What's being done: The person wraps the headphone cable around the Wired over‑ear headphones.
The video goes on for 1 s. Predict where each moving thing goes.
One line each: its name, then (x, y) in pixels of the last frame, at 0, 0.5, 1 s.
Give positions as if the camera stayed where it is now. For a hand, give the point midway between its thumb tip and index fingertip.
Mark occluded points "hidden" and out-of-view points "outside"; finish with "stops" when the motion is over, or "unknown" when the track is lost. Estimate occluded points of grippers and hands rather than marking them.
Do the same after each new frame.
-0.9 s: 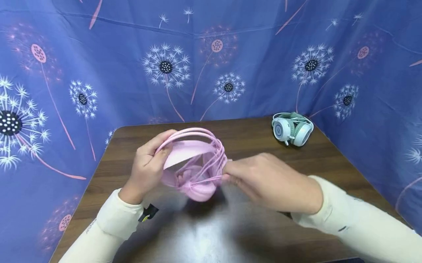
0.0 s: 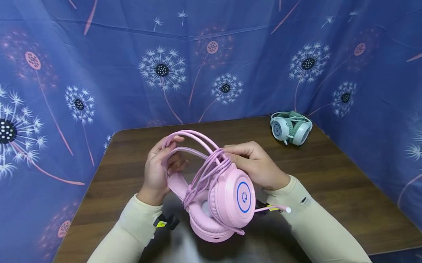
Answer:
pink over-ear headphones with cable: (211, 187) (219, 158) (256, 128)
left hand: (181, 142) (194, 133) (189, 153)
right hand: (225, 155) (239, 150) (268, 120)

